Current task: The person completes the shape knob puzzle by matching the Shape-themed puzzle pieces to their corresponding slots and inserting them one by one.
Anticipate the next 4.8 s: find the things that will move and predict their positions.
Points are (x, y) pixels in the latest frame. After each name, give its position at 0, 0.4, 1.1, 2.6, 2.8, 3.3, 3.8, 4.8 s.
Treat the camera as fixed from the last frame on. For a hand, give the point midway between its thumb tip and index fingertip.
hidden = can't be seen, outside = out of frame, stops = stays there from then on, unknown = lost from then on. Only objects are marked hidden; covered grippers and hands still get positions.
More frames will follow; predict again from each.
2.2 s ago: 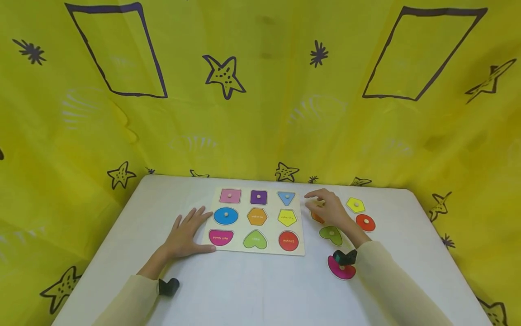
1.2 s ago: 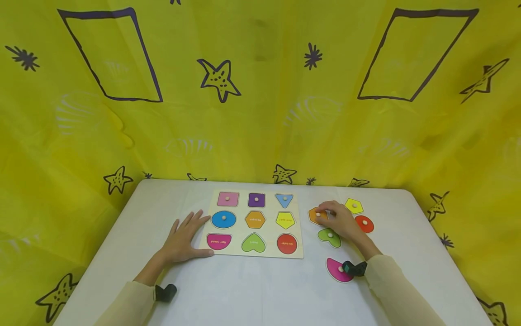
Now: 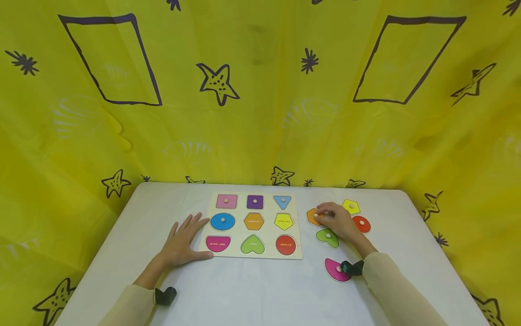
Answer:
orange hexagon puzzle piece: (316, 216) (317, 214) (310, 202) (255, 218) stops
right hand: (319, 216) (320, 213) (313, 203) (258, 218) stops

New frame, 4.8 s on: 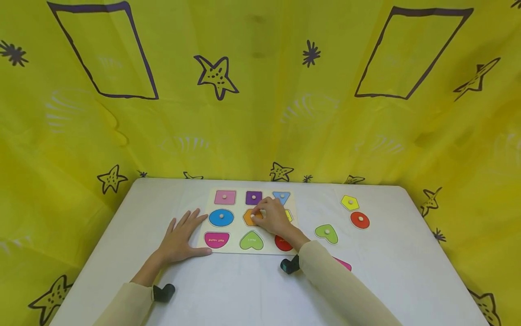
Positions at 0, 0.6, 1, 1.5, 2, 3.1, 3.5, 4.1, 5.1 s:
right hand: (255, 218) (256, 217) (268, 210) (298, 199) (328, 194) (353, 200) (355, 202) (356, 203) (347, 199)

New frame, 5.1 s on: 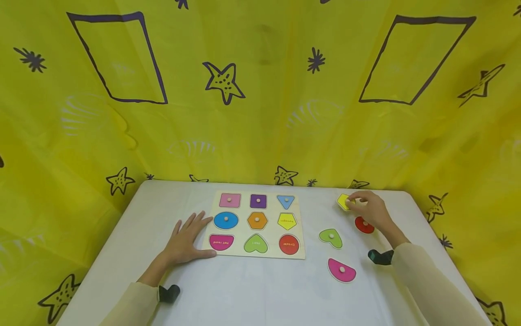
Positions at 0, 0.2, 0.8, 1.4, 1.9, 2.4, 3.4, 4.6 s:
yellow pentagon puzzle piece: (346, 202) (341, 201) (323, 202) (304, 207) (292, 214) (288, 218) stops
right hand: (351, 203) (346, 202) (329, 203) (309, 208) (297, 215) (292, 220) (291, 222) (297, 217)

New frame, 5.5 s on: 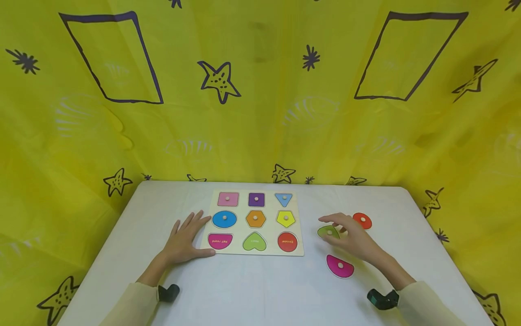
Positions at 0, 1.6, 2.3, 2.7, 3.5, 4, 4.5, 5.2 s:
magenta semicircle puzzle piece: (339, 266) (340, 266) (340, 265) (335, 257) (310, 231) (279, 224) (252, 225) (227, 233)
right hand: (325, 231) (344, 268) (344, 267) (339, 258) (313, 232) (282, 224) (256, 225) (229, 232)

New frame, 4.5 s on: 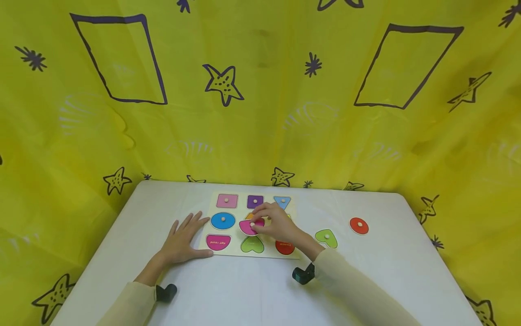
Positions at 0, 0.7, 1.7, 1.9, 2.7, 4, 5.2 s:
magenta semicircle puzzle piece: (252, 226) (226, 233) (218, 241) stops
right hand: (254, 227) (228, 233) (220, 242) (220, 241) (220, 239) (290, 225) (330, 238)

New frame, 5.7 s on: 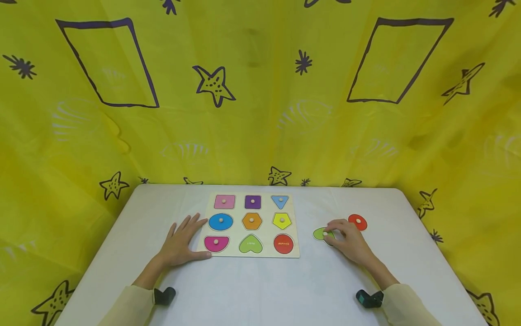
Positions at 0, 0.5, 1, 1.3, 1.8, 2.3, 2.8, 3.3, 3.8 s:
green heart puzzle piece: (325, 235) (325, 234) (325, 235) (325, 234) (324, 234) (316, 228) (300, 222) (279, 222) (265, 227)
right hand: (328, 235) (328, 235) (328, 235) (329, 235) (328, 234) (319, 228) (303, 223) (282, 224) (268, 229)

